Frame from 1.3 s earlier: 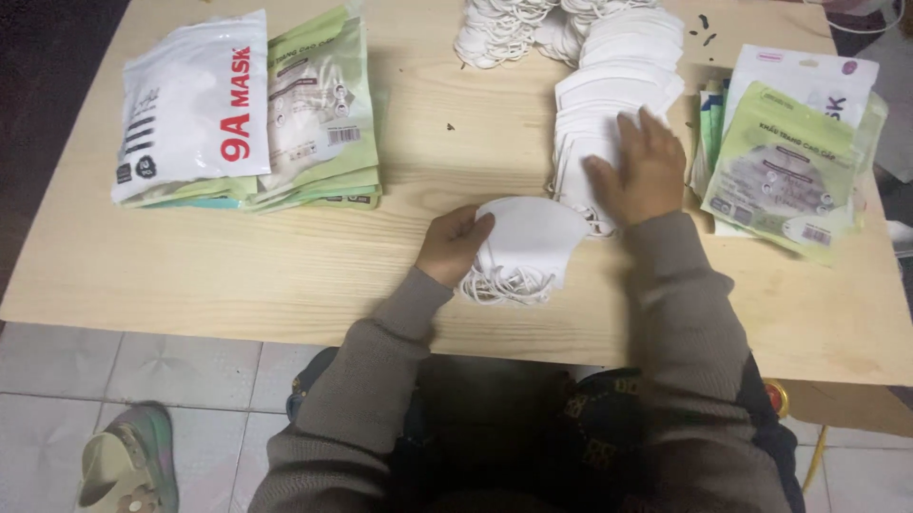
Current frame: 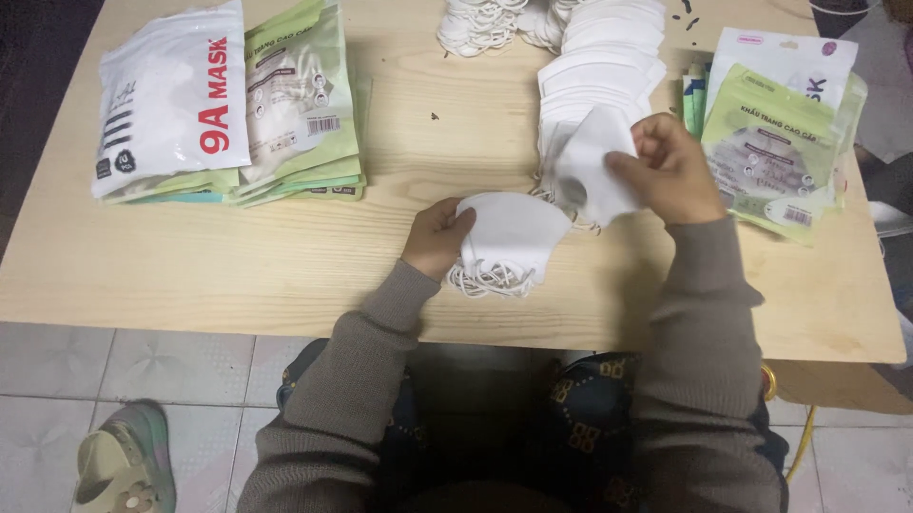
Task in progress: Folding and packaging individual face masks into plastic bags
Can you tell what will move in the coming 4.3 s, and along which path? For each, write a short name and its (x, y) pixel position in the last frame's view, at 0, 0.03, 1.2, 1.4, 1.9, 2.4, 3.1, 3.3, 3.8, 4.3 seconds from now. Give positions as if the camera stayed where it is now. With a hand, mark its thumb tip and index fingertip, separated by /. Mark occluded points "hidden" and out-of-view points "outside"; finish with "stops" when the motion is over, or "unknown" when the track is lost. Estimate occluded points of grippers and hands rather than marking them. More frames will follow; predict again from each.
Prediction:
white folded face mask: (599, 164) (600, 169) (522, 243) (514, 242) (506, 239) (509, 230) (508, 231) (509, 231) hidden hidden
white folded face mask: hidden hidden (595, 165) (595, 165) (595, 165) (595, 165) (592, 168) (592, 159) (510, 219) (504, 225)
right hand: (609, 160)/(631, 138) (608, 166)/(627, 140) (520, 208)/(523, 197) (511, 208)/(516, 195) (497, 204)/(501, 189) (602, 178)/(625, 139) (625, 159)/(628, 148) (643, 140)/(643, 135) (540, 198)/(540, 192) (576, 163)/(582, 156)

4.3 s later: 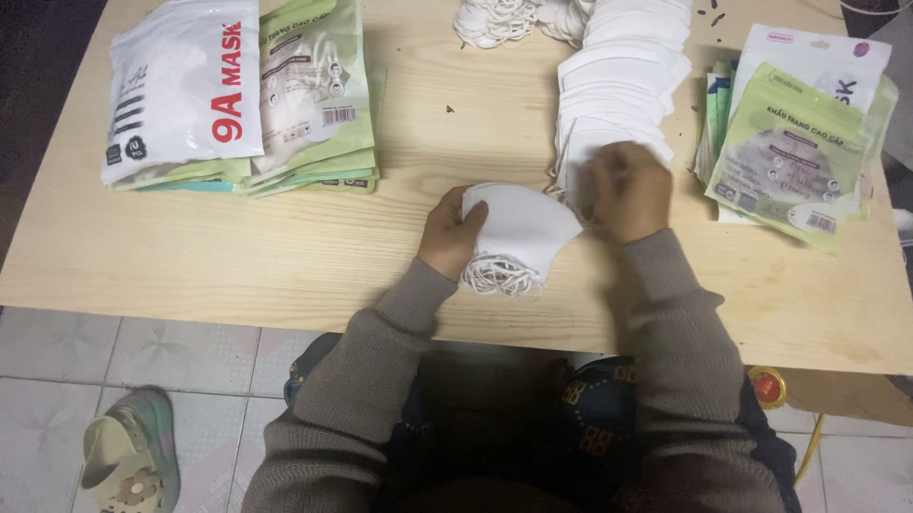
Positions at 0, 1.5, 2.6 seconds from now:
white folded face mask: (613, 157) (523, 226) hidden
white folded face mask: hidden (616, 152) (553, 207)
left hand: (485, 200)/(490, 188) (484, 202)/(490, 205) (478, 194)/(469, 226)
right hand: (594, 161)/(601, 154) (567, 177)/(575, 167) (578, 183)/(582, 180)

